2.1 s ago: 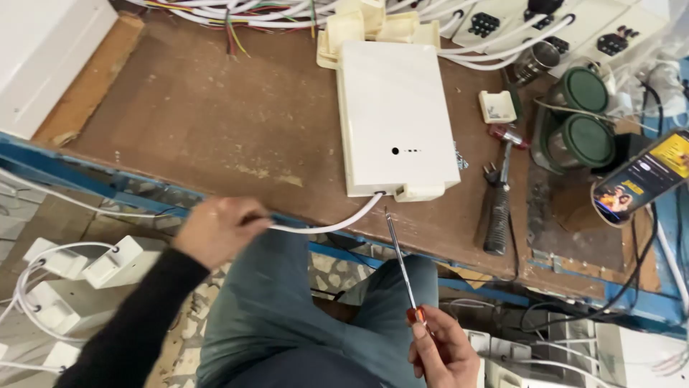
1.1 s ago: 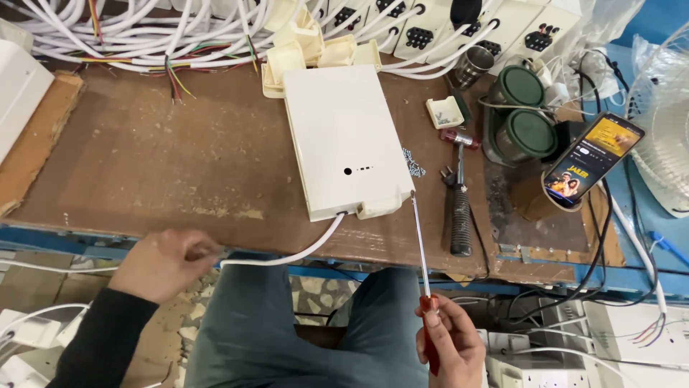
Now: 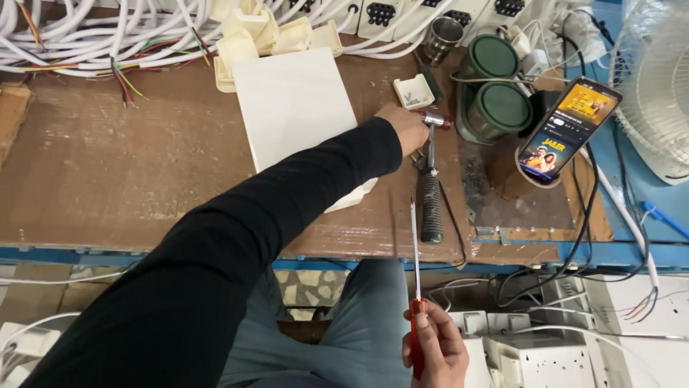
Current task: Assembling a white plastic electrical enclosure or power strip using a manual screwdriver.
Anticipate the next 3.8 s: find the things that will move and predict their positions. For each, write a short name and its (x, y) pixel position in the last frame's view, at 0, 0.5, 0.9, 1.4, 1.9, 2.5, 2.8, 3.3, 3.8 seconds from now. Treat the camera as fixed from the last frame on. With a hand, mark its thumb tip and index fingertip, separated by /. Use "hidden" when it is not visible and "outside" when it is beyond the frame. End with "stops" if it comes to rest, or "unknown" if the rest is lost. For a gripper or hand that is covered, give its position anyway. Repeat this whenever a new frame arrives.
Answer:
red-handled screwdriver: (418, 296) (418, 302) (425, 305) (419, 307) (415, 310) (391, 309) (364, 311) (339, 321) (341, 326)
left hand: (414, 138)/(409, 141) (412, 148)/(414, 150) (408, 128)/(404, 127) (411, 133)/(409, 135) (413, 142)/(415, 141) (287, 258)/(307, 250) (260, 249)/(273, 248) (258, 232)/(272, 236) (271, 233)/(282, 237)
right hand: (424, 319)/(420, 304) (423, 322)/(420, 308) (430, 327)/(428, 314) (423, 329)/(420, 314) (420, 332)/(419, 318) (395, 328)/(392, 315) (368, 333)/(369, 316) (346, 348)/(355, 327) (341, 349)/(355, 323)

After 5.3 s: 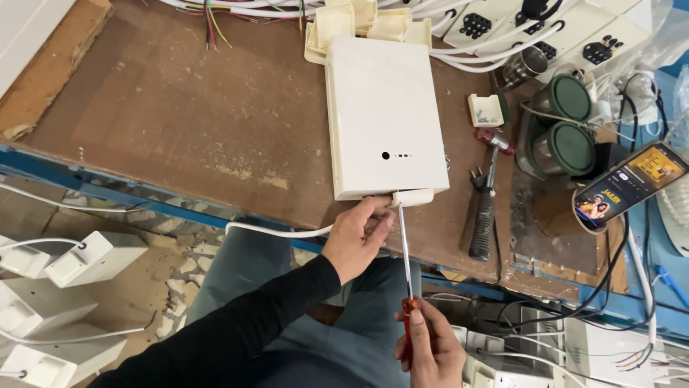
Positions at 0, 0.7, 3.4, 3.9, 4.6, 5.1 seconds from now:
left hand: (388, 222)/(389, 203) (399, 233)/(409, 240) (399, 214)/(403, 223) stops
right hand: (418, 314)/(412, 301) (420, 324)/(399, 312) (410, 341)/(411, 324) (419, 338)/(414, 327) (415, 333)/(404, 323) (422, 327)/(390, 325)

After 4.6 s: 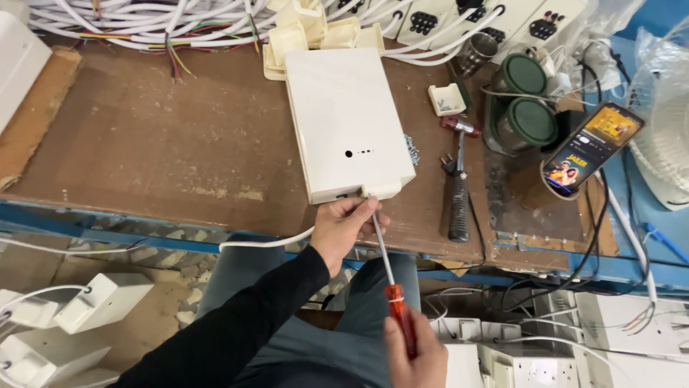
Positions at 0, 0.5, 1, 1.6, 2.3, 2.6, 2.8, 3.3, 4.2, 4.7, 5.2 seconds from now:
red-handled screwdriver: (392, 283) (388, 284) (389, 286) (395, 290) (398, 291) (398, 293) (399, 292) (402, 292) (425, 178) (417, 174) (408, 185)
white enclosure with cable: (348, 125) (348, 125) (348, 125) (357, 136) (357, 135) (357, 136) (356, 135) (362, 134) (314, 133) (268, 118) (286, 136)
left hand: (371, 202)/(381, 210) (372, 204)/(380, 211) (372, 206)/(379, 214) (373, 81)/(351, 50) (373, 81)/(345, 65) (373, 80)/(346, 64) (372, 80)/(345, 63) (376, 80)/(350, 59) (255, 75)/(247, 69) (198, 30)/(178, 18) (331, 88)/(309, 75)
right hand: (401, 315)/(393, 309) (410, 310)/(380, 313) (396, 311)/(379, 309) (393, 312)/(410, 291) (403, 311)/(397, 304) (407, 309)/(397, 305) (411, 307)/(397, 304) (416, 335)/(400, 329) (346, 205)/(384, 217) (347, 191)/(364, 213) (365, 206)/(358, 212)

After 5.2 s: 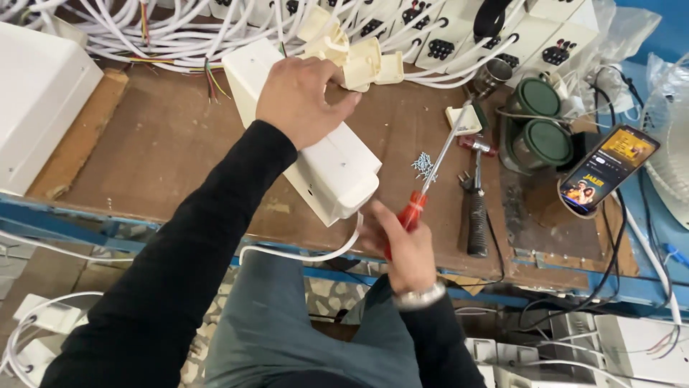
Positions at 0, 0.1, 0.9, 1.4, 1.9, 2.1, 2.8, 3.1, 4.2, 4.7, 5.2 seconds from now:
red-handled screwdriver: (424, 189) (416, 217) (433, 268) (445, 264) (442, 256) (440, 253) (448, 252) (418, 219) hidden hidden hidden
white enclosure with cable: (310, 142) (309, 143) (302, 139) (307, 145) (306, 138) (303, 137) (304, 133) (308, 132) (306, 137) (335, 116) (234, 192)
left hand: (353, 98)/(333, 86) (340, 87)/(320, 67) (294, 60)/(263, 39) (292, 60)/(268, 39) (287, 56)/(261, 32) (284, 55)/(259, 32) (284, 51)/(256, 26) (288, 49)/(261, 27) (280, 53)/(258, 31) (344, 264)/(336, 222) (253, 361)/(270, 339)
right hand: (383, 209)/(376, 215) (396, 242)/(398, 249) (437, 293)/(451, 263) (446, 277)/(456, 249) (453, 272)/(446, 262) (440, 271)/(455, 252) (457, 277)/(461, 258) (417, 236)/(427, 225) (364, 180)/(347, 193) (330, 180)/(364, 135) unknown

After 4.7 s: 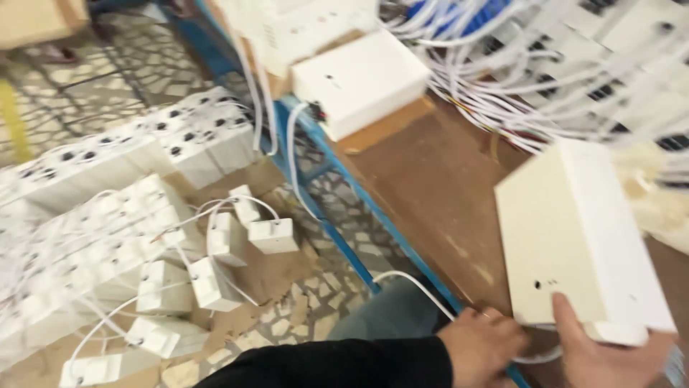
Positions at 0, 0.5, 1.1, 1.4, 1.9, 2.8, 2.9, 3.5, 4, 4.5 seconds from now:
white enclosure with cable: (581, 242) (443, 239) (274, 287) (271, 296) (278, 276) (263, 280) (262, 285) (262, 285) hidden hidden
left hand: (501, 378)/(523, 336) (391, 387)/(405, 381) (250, 256)/(248, 268) (264, 293)/(259, 296) (253, 272)/(243, 271) (248, 277)/(238, 285) (220, 258)/(209, 254) (408, 377)/(415, 363) (545, 366)/(547, 360) (546, 375)/(551, 371)

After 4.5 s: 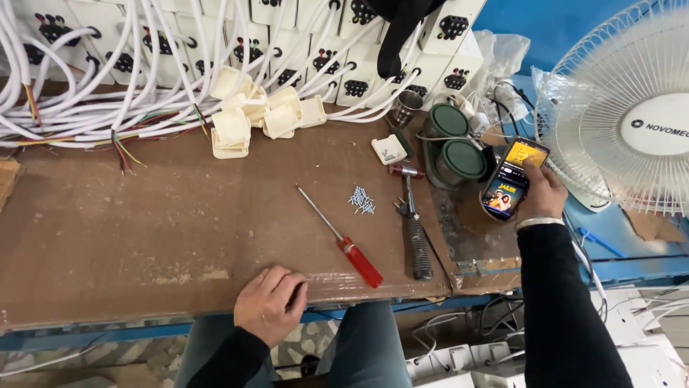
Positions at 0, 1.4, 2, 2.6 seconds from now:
right hand: (534, 159)/(529, 160) (522, 160)/(523, 158) (522, 167)/(545, 168) (345, 270)/(353, 245)

